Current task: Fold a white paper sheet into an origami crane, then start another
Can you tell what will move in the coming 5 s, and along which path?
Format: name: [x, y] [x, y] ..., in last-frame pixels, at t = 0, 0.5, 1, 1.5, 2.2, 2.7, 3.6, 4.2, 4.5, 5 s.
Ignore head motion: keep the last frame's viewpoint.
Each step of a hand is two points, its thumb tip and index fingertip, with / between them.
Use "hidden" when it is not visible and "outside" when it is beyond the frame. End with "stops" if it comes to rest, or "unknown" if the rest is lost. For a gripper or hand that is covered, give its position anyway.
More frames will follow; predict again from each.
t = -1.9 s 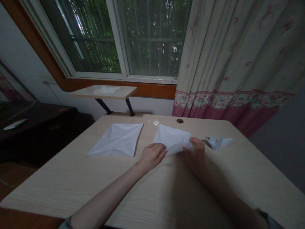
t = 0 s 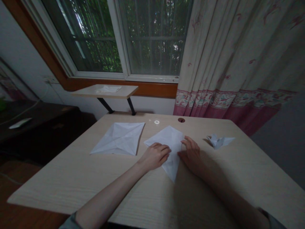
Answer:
right hand: [181, 150]/[182, 142] [181, 149]/[183, 143] [185, 148]/[184, 152] [183, 150]/[183, 154] [181, 155]/[182, 157] [182, 160]/[181, 161] [177, 172]/[180, 173] [175, 172]/[179, 173] [184, 152]/[180, 153] [183, 152]/[180, 153]

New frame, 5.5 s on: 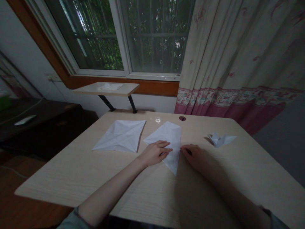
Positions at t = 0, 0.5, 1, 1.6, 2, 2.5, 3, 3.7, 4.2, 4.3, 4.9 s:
left hand: [167, 153]/[173, 151] [167, 154]/[173, 152] [166, 153]/[173, 153] [170, 156]/[174, 153] [175, 166]/[174, 151] [169, 148]/[166, 148] [164, 141]/[163, 137] [170, 152]/[179, 144] [173, 154]/[177, 143] [173, 153]/[176, 142] [170, 149]/[174, 142]
right hand: [184, 149]/[181, 151] [185, 148]/[180, 144] [185, 152]/[179, 144] [182, 152]/[179, 152] [184, 149]/[182, 151] [184, 147]/[181, 148] [182, 146]/[183, 151] [182, 147]/[182, 150] [184, 148]/[182, 144] stops

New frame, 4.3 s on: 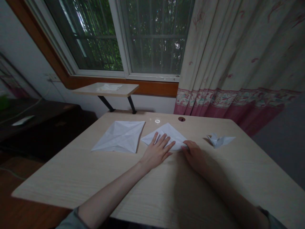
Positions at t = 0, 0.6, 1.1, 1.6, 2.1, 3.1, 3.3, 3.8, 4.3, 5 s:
white origami paper sheet: [170, 135] [171, 136] [175, 137] [178, 138] stops
left hand: [172, 154]/[176, 143] [169, 150]/[173, 142] [164, 149]/[171, 144] [166, 152]/[172, 146] [166, 152]/[172, 150] [166, 149]/[167, 149] [165, 147]/[166, 147] [164, 148]/[164, 148] [166, 154]/[165, 152] [169, 162]/[162, 162]
right hand: [184, 147]/[182, 145] [185, 147]/[181, 146] [182, 154]/[177, 152] [180, 155]/[177, 153] [181, 154]/[175, 149] [179, 155]/[173, 151] stops

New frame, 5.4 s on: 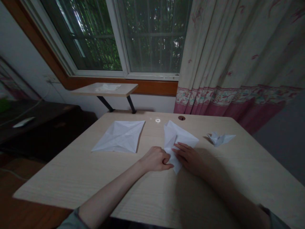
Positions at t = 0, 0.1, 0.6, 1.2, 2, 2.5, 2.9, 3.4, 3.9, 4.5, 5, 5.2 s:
white origami paper sheet: [178, 139] [178, 139] [178, 139] [178, 139] [178, 139] [177, 139] [177, 139] [175, 139] [172, 139] stops
left hand: [172, 167]/[163, 164] [172, 168]/[163, 165] [173, 174]/[165, 168] [174, 174]/[165, 168] [168, 151]/[170, 152] [168, 151]/[170, 151] [168, 152]/[172, 149] [172, 154]/[169, 153] [172, 154]/[169, 156] [170, 150]/[169, 149] [171, 153]/[169, 146] [173, 160]/[170, 145]
right hand: [178, 156]/[172, 151] [178, 156]/[172, 151] [179, 156]/[172, 151] [179, 155]/[172, 151] [179, 155]/[172, 150] [181, 153]/[174, 150] [181, 153]/[174, 149] [181, 154]/[174, 149] [182, 153]/[174, 149] [182, 151]/[176, 144] [182, 152]/[177, 148] [182, 152]/[176, 149]

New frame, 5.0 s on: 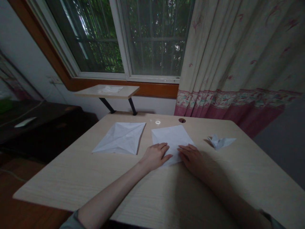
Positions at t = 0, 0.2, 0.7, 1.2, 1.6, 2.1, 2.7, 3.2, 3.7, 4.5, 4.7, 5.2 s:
left hand: [172, 156]/[170, 148] [174, 163]/[170, 147] [173, 161]/[172, 151] [169, 152]/[169, 151] [165, 148]/[166, 147] [169, 150]/[167, 151] [169, 152]/[170, 145] [166, 150]/[169, 143] [167, 151]/[167, 148] [172, 158]/[176, 151] [172, 159]/[176, 152] [172, 158]/[174, 154]
right hand: [183, 154]/[177, 151] [182, 154]/[177, 151] [181, 155]/[176, 152] [181, 156]/[176, 153] [184, 151]/[182, 149] [186, 146]/[191, 138] [184, 150]/[181, 146] [181, 155]/[174, 155] [184, 153]/[176, 152] [185, 151]/[180, 150] [185, 151]/[180, 150] [186, 149]/[185, 152]

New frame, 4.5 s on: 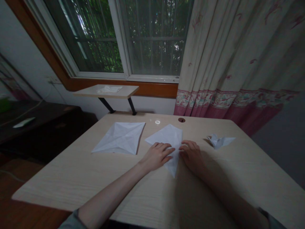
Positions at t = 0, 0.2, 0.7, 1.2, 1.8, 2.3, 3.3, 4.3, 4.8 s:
right hand: [184, 150]/[180, 150] [184, 150]/[180, 150] [186, 149]/[184, 152] [185, 148]/[185, 153] [184, 151]/[184, 154] [183, 154]/[182, 156] [181, 165]/[179, 166] [178, 175]/[179, 176] [177, 174]/[180, 175]

